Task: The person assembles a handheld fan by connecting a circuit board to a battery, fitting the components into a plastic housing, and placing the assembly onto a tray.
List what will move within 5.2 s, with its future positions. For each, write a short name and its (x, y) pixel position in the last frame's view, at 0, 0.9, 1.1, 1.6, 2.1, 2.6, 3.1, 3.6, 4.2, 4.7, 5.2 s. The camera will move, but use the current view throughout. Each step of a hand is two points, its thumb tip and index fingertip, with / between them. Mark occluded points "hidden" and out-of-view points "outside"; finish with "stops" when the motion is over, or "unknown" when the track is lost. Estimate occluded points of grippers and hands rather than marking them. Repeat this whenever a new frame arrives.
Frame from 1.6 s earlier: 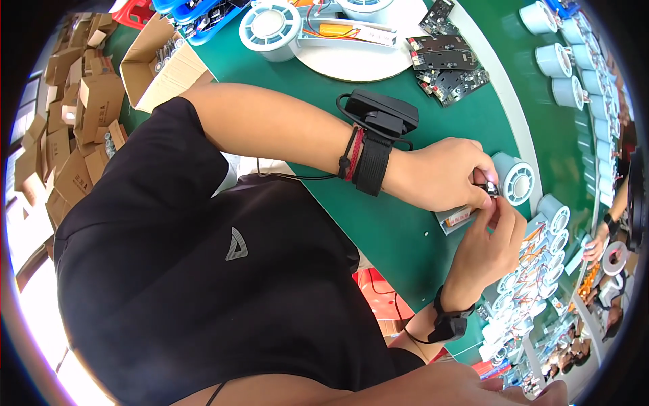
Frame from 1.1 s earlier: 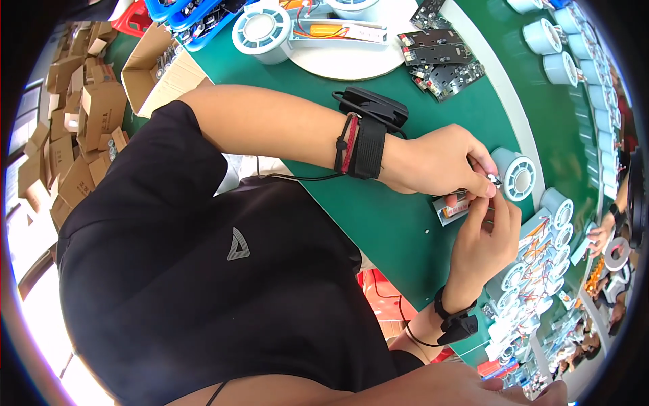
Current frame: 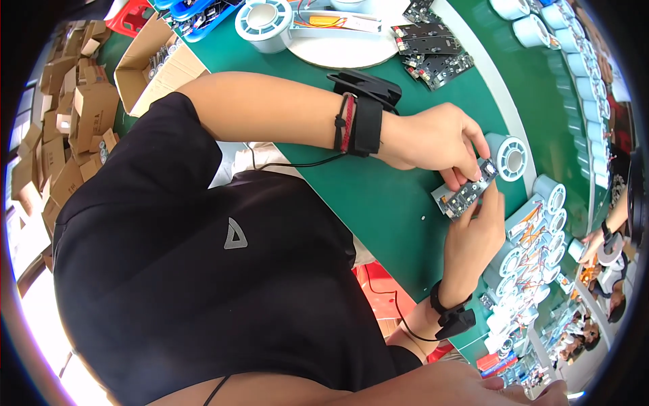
light blue fan housing with battery: (487, 173) (501, 163) (506, 143) (562, 100) (551, 58) stops
black circuit board: (469, 189) (476, 173) (472, 152) (557, 105) (547, 65) stops
light blue fan housing with battery: (534, 204) (534, 204) (534, 204) (534, 204) (524, 185) (497, 134) (511, 154) (516, 165) (518, 168) (516, 163) (516, 157)
black circuit board: hidden hidden hidden hidden hidden hidden (483, 138) (504, 145) (512, 158) stops
left hand: (480, 177)/(482, 164) (473, 202)/(490, 179) (476, 203)/(501, 175) (485, 183)/(500, 170) (466, 100)/(464, 86) (472, 107)/(477, 102) (492, 117)/(501, 112) (480, 150)/(492, 143) (507, 168)/(507, 155) (503, 166)/(496, 157) (503, 167)/(494, 164)
right hand: (478, 193)/(484, 181) (491, 188)/(490, 186) (494, 177)/(495, 173) (560, 107)/(561, 117) (538, 171)/(550, 160) (534, 163)/(541, 151) (503, 170)/(509, 162) (518, 164)/(518, 157) (521, 169)/(524, 168) (516, 165)/(521, 160) (521, 167)/(525, 159)

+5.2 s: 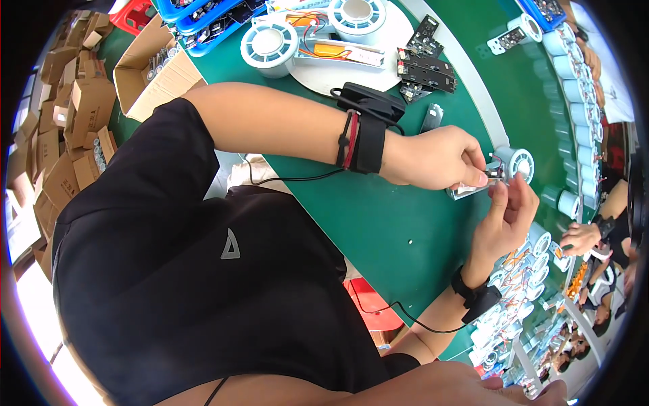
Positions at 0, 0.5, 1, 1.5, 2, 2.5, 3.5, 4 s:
left hand: (484, 183)/(476, 181) (476, 181)/(488, 169) (475, 177)/(492, 164) (474, 174)/(492, 164) (473, 175)/(492, 166) (473, 172)/(496, 167) (476, 178)/(497, 169) (475, 178)/(495, 171)
right hand: (504, 184)/(509, 175) (503, 184)/(503, 175) (502, 182)/(500, 172) (501, 184)/(504, 177) (496, 187)/(499, 182) (496, 185)/(493, 181) stops

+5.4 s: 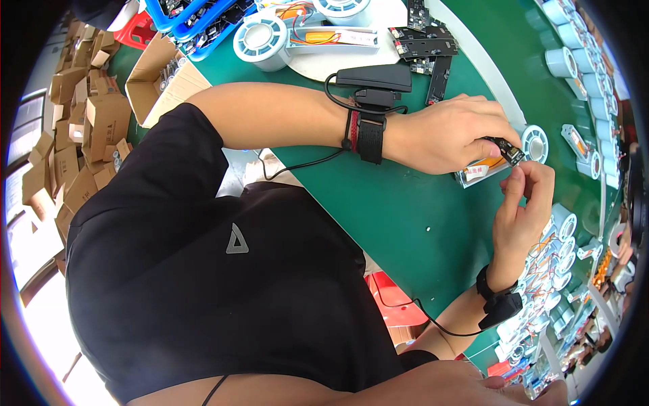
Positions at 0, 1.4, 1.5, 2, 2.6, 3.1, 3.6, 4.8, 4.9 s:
light blue fan housing with battery: (504, 158) (484, 155) (481, 156) (493, 171) (486, 166) stops
black circuit board: (504, 149) (495, 154) (494, 156) (498, 165) (483, 145) (485, 161) (479, 172) (467, 177) (468, 177)
left hand: (493, 152)/(514, 147) (473, 145)/(494, 140) (476, 148)/(497, 143) (483, 158)/(504, 158) (469, 156)/(493, 155) (481, 171)/(492, 160) (479, 186)/(475, 173) stops
right hand: (520, 166)/(520, 164) (509, 157)/(495, 159) (508, 161)/(495, 159) (511, 169)/(500, 164) (498, 167)/(497, 165) (499, 176)/(504, 166) (497, 187)/(503, 180) (497, 180)/(498, 174) (497, 180)/(497, 174)

